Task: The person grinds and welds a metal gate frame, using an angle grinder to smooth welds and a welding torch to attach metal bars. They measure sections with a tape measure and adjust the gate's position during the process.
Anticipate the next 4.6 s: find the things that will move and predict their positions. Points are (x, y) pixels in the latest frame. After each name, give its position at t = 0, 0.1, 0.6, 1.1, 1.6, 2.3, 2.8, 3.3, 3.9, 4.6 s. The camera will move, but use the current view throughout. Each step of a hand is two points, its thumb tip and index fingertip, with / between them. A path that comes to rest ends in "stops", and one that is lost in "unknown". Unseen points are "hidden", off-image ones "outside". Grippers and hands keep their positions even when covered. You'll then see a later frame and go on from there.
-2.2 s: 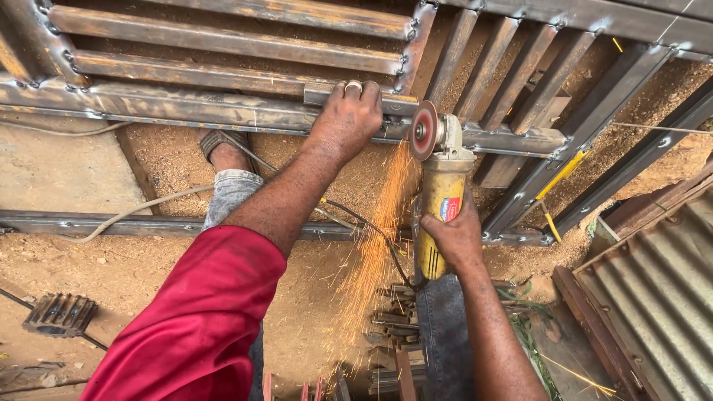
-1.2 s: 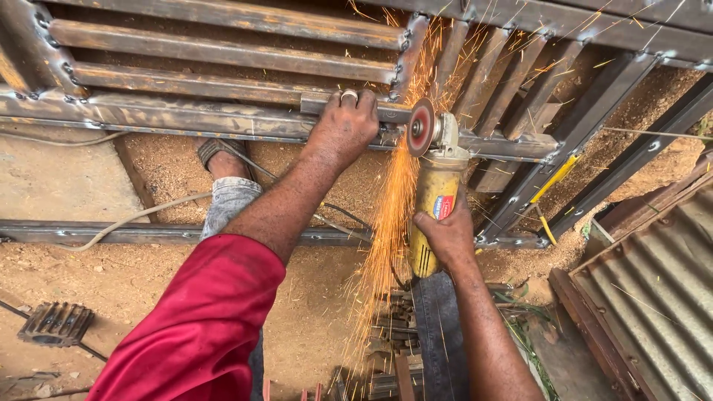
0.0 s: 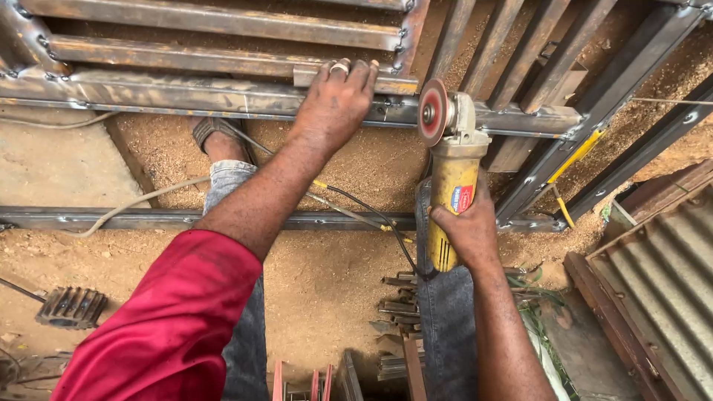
left hand: (347, 92)/(372, 65) (350, 89)/(372, 64) (357, 90)/(365, 76) (356, 92)/(366, 83) (358, 90)/(367, 81) (348, 91)/(381, 62) (356, 85)/(383, 60) (362, 84)/(384, 63) (363, 85)/(380, 61) (362, 91)/(377, 61)
right hand: (435, 214)/(463, 176) (433, 213)/(461, 174) (429, 207)/(461, 168) (428, 204)/(457, 167) (427, 199)/(461, 163) (441, 200)/(466, 164) (430, 208)/(454, 172) (424, 204)/(447, 176) (421, 202)/(444, 174) (425, 196)/(443, 173)

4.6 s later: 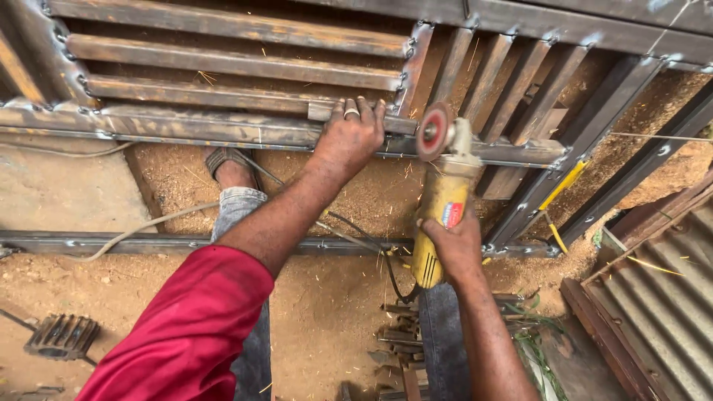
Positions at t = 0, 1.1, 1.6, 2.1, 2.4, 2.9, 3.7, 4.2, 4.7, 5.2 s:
yellow angle grinder: (447, 195) (440, 202) (438, 200) (439, 199) (440, 197) (471, 196) (333, 122) outside (127, 18) (273, 64)
short square steel bar: (363, 118) (360, 108) (362, 109) (361, 113) (363, 112) (361, 113) (391, 111) (391, 111) (367, 120) (395, 209)
left hand: (363, 122)/(377, 95) (359, 114)/(370, 92) (363, 114)/(371, 94) (363, 119)/(370, 98) (362, 119)/(369, 97) (356, 126)/(373, 97) (313, 250)/(329, 229) (190, 106)/(104, 25) (179, 100)/(63, 40) (417, 215)/(396, 193)
right hand: (424, 219)/(440, 197) (420, 232)/(441, 199) (419, 231)/(442, 202) (419, 228)/(445, 201) (421, 227)/(443, 203) (446, 221)/(463, 197) (331, 178)/(318, 160) (158, 66)/(168, 12) (351, 110)/(361, 116) (453, 233)/(448, 215)

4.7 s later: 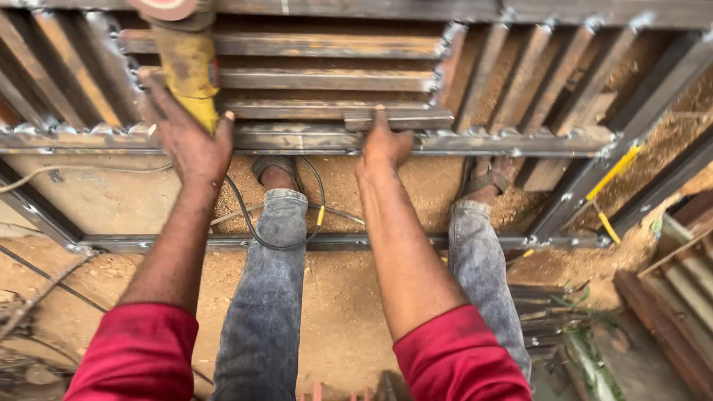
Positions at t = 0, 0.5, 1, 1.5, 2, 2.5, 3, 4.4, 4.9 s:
yellow angle grinder: (187, 56) (304, 87) (304, 87) (304, 87) (304, 87) hidden hidden hidden hidden
short square steel bar: (398, 118) (426, 204) (488, 237) (471, 238) (566, 238) (560, 141) (605, 143) (600, 240) (601, 241)
blue and white tape measure: outside outside outside (498, 115) (607, 267) outside outside (617, 249) (618, 249)
yellow welding electrode holder: (616, 170) (616, 170) (616, 170) (616, 170) (616, 170) (616, 170) (616, 170) outside outside
left hand: (229, 115)/(139, 75) (448, 210)/(427, 189) (519, 242)/(477, 229) (495, 238)/(464, 221) (597, 265)/(574, 219) (588, 151)/(562, 129) (634, 164)/(595, 148) (649, 260)/(586, 228) (655, 257)/(585, 231)
right hand: (381, 111)/(392, 115) (486, 227)/(481, 209) (541, 128)/(553, 99) (501, 141)/(518, 93) (602, 277)/(617, 243) (709, 223)/(709, 194) outside outside outside

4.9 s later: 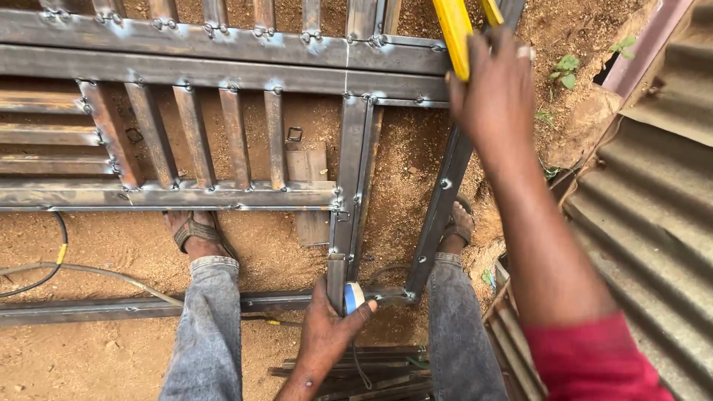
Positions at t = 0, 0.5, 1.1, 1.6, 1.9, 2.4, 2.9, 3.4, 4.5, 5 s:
short square steel bar: (335, 287) (325, 279) (299, 151) (309, 138) (306, 129) stops
blue and white tape measure: (353, 297) (361, 278) (456, 189) (437, 178) (435, 171) (434, 153) (426, 120) stops
yellow welding electrode holder: (457, 25) (474, 67) hidden hidden hidden hidden hidden hidden hidden hidden
left hand: (371, 307)/(325, 276) (344, 274)/(335, 257) (313, 153)/(295, 144) (321, 132)/(309, 128) (320, 139)/(293, 119) (317, 137)/(295, 125) (317, 137)/(297, 127) (314, 135)/(299, 134) stops
right hand: (451, 88)/(471, 54) (355, 307)/(341, 252) (446, 209)/(433, 172) (431, 192)/(416, 160) (428, 189)/(411, 156) (424, 169)/(406, 147) (424, 136)/(403, 120) (424, 133)/(399, 117) (413, 131)/(393, 120) (417, 134)/(392, 119)

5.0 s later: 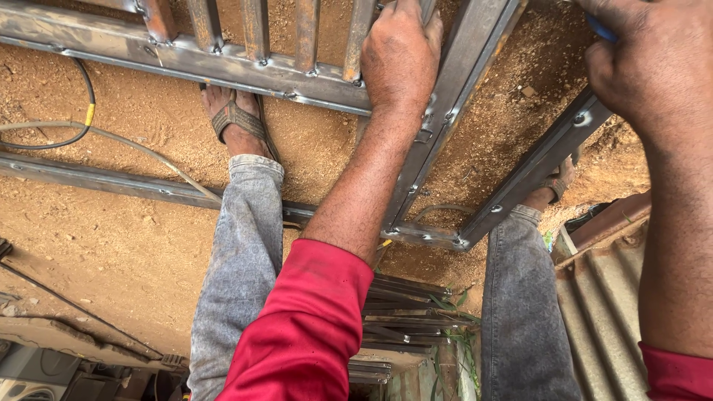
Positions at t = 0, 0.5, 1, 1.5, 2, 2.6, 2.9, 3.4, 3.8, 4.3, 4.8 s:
short square steel bar: (426, 13) outside outside outside (427, 17) (427, 15) (430, 23) (430, 18) (430, 16) (432, 17) (429, 8)
blue and white tape measure: (603, 25) (506, 105) (504, 168) stops
yellow welding electrode holder: hidden hidden hidden (567, 227) (504, 195) (500, 195) (504, 200) (504, 197) (505, 198) (501, 199) (589, 168)
left hand: (436, 19)/(415, 11) (443, 24)/outside (433, 29)/outside (429, 30)/outside (439, 39)/(409, 3) (436, 38)/(407, 6) (440, 38)/(411, 8) (439, 33)/(414, 26) (445, 25)/(414, 30) (441, 33)/(415, 26) (442, 27)/outside
right hand: (616, 43)/(589, 8) (535, 124)/(547, 73) outside (501, 258)/(573, 202) (447, 230)/(519, 179) (449, 235)/(521, 186) (446, 234)/(527, 184) (449, 237)/(527, 186) (452, 234)/(518, 189) (450, 235)/(516, 185) (555, 200)/(617, 147)

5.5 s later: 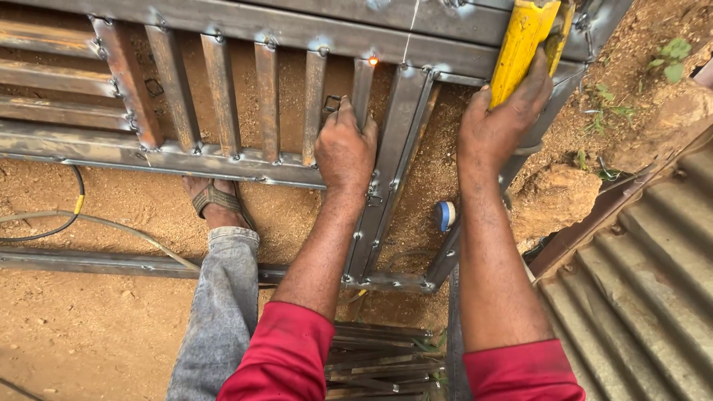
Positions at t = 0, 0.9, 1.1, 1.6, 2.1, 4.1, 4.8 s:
blue and white tape measure: (444, 215) hidden hidden (420, 237) (393, 238) (423, 160) (425, 160)
yellow welding electrode holder: (526, 39) (518, 98) stops
left hand: (370, 119)/(344, 103) (367, 125)/(341, 97) (372, 127)/(351, 98) (366, 132)/(342, 107) (381, 243)/(379, 222) unknown
right hand: (489, 92)/(547, 48) (446, 244)/(446, 210) (457, 243)/(438, 204) (417, 246)/(416, 220) (396, 239)/(400, 215) (428, 177)/(401, 154) (429, 175)/(401, 153)

